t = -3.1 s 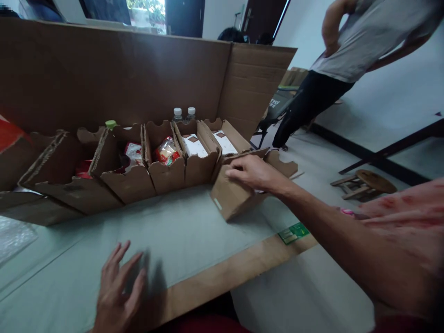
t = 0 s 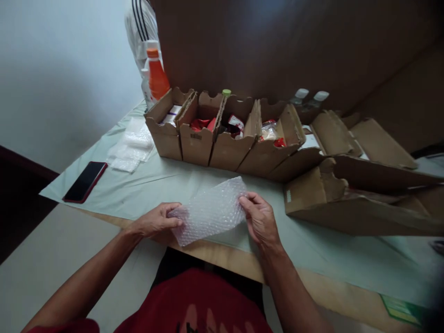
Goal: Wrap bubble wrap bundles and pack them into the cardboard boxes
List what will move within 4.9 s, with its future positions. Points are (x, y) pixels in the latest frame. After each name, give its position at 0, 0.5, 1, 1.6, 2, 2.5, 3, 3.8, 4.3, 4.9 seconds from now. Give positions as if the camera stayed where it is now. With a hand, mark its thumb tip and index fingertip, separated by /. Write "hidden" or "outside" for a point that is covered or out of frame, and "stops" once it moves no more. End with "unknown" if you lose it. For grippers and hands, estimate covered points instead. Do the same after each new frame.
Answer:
bubble wrap sheet: (210, 211) (225, 209) (224, 223) (223, 222) (232, 226) (237, 204) (229, 212) (232, 220) (231, 220) (234, 233)
left hand: (184, 223)/(185, 217) (198, 204)/(194, 208) (197, 206)/(189, 187) (192, 208)/(195, 190) (203, 213)/(202, 194) (198, 203)/(203, 203) (201, 218)/(211, 215) (202, 217)/(206, 221) (200, 221)/(205, 225) (209, 203)/(224, 198)
right hand: (238, 197)/(241, 198) (265, 204)/(263, 209) (271, 221)/(265, 213) (255, 218)/(251, 211) (266, 223)/(266, 213) (280, 225)/(272, 224) (250, 229)/(240, 222) (258, 219)/(256, 218) (259, 216)/(258, 206) (248, 267)/(237, 259)

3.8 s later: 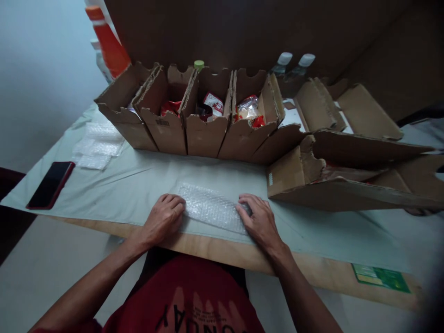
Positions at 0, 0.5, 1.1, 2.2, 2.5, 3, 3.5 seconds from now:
bubble wrap sheet: (212, 209) (210, 209) (212, 222) (215, 207) (216, 207) (215, 204) (215, 231)
left hand: (180, 209)/(184, 213) (177, 214)/(183, 217) (187, 193)/(202, 187) (198, 220)/(200, 204) (202, 233)/(211, 221) (200, 211)/(200, 200) (220, 235)/(220, 229)
right hand: (238, 204)/(237, 204) (239, 202)/(238, 191) (225, 255)/(216, 247) (222, 236)/(212, 226) (223, 231)/(212, 226) (218, 220)/(213, 211) (219, 246)/(227, 214)

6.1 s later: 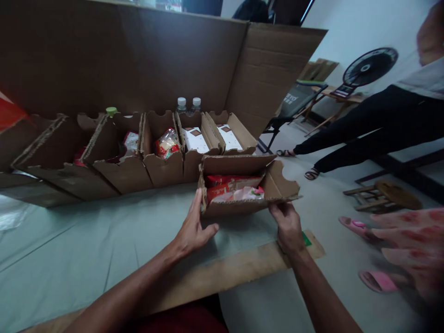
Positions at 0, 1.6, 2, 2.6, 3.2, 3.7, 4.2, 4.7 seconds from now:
cardboard box with red snack packets: (241, 188) (183, 225) (257, 211) (285, 208) (268, 148) (265, 144) stops
bubble wrap sheet: (243, 194) (202, 221) (255, 224) (283, 222) hidden hidden hidden hidden
left hand: (218, 225)/(206, 193) (170, 289)/(155, 242) (211, 268)/(211, 228) (251, 258)/(250, 214) (165, 250)/(172, 230) (162, 254)/(169, 234) stops
right hand: (268, 203)/(266, 198) (238, 213)/(231, 194) (287, 234)/(275, 212) (260, 235)/(261, 232) (260, 171)/(260, 162) (253, 167)/(254, 156) (268, 173)/(271, 169) (248, 157)/(248, 139)

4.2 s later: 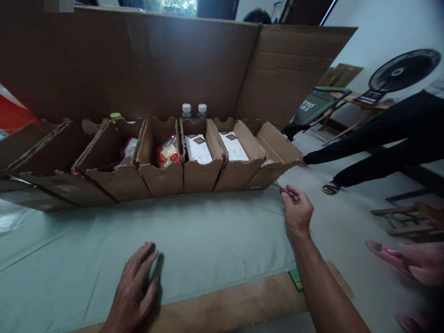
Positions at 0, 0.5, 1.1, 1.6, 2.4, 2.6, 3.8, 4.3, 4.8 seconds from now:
cardboard box with white carton: (237, 154) (237, 154) (237, 154) (232, 160) (272, 290) (257, 294) (205, 196) stops
left hand: (152, 275)/(159, 253) (152, 275)/(157, 256) (151, 276)/(157, 258) (150, 274)/(156, 259) (206, 235)/(212, 200) (194, 258)/(200, 232) (111, 279)/(122, 255) outside outside
right hand: (278, 189)/(281, 184) (254, 171)/(255, 150) (251, 167)/(246, 146) (243, 172)/(239, 172) outside outside/(291, 330) unknown

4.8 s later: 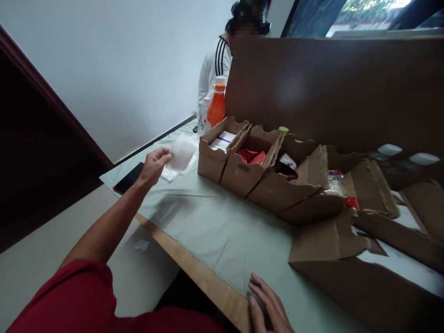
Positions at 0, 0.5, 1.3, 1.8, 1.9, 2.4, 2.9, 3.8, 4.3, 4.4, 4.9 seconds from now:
long bubble wrap sheet: (180, 154) (268, 294) (318, 311) outside outside (309, 327) (307, 325) outside (261, 271) (253, 262) (258, 263)
left hand: (174, 156)/(176, 156) (252, 262)/(251, 261) (265, 284)/(283, 243) (240, 268)/(234, 264) (245, 265)/(233, 260) (231, 240)/(229, 224) (224, 254)/(224, 244) (243, 236)/(256, 220) (234, 271)/(241, 251) (230, 256)/(234, 231) (229, 264)/(232, 233)

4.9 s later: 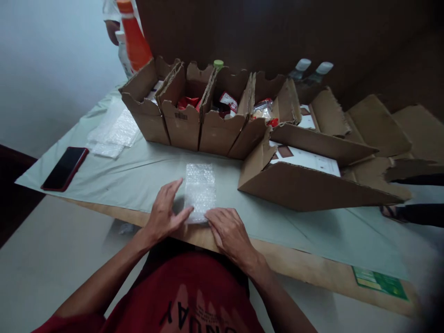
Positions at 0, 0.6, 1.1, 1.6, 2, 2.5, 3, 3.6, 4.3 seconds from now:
long bubble wrap sheet: (200, 193) (202, 198) (205, 198) (194, 209) (200, 216) (201, 220) (212, 245) outside (360, 179)
left hand: (189, 206)/(185, 181) (189, 214)/(192, 201) (197, 195)/(199, 187) (196, 218)/(198, 205) (199, 222)/(202, 206) (204, 234)/(206, 208) (206, 247)/(207, 226) (213, 225)/(214, 210) (214, 229)/(219, 221)
right hand: (212, 221)/(203, 219) (206, 224)/(199, 217) (209, 216)/(205, 204) (204, 218)/(199, 209) (209, 225)/(208, 216) (206, 229)/(203, 222) (219, 244)/(223, 225) outside (363, 176)/(362, 182)

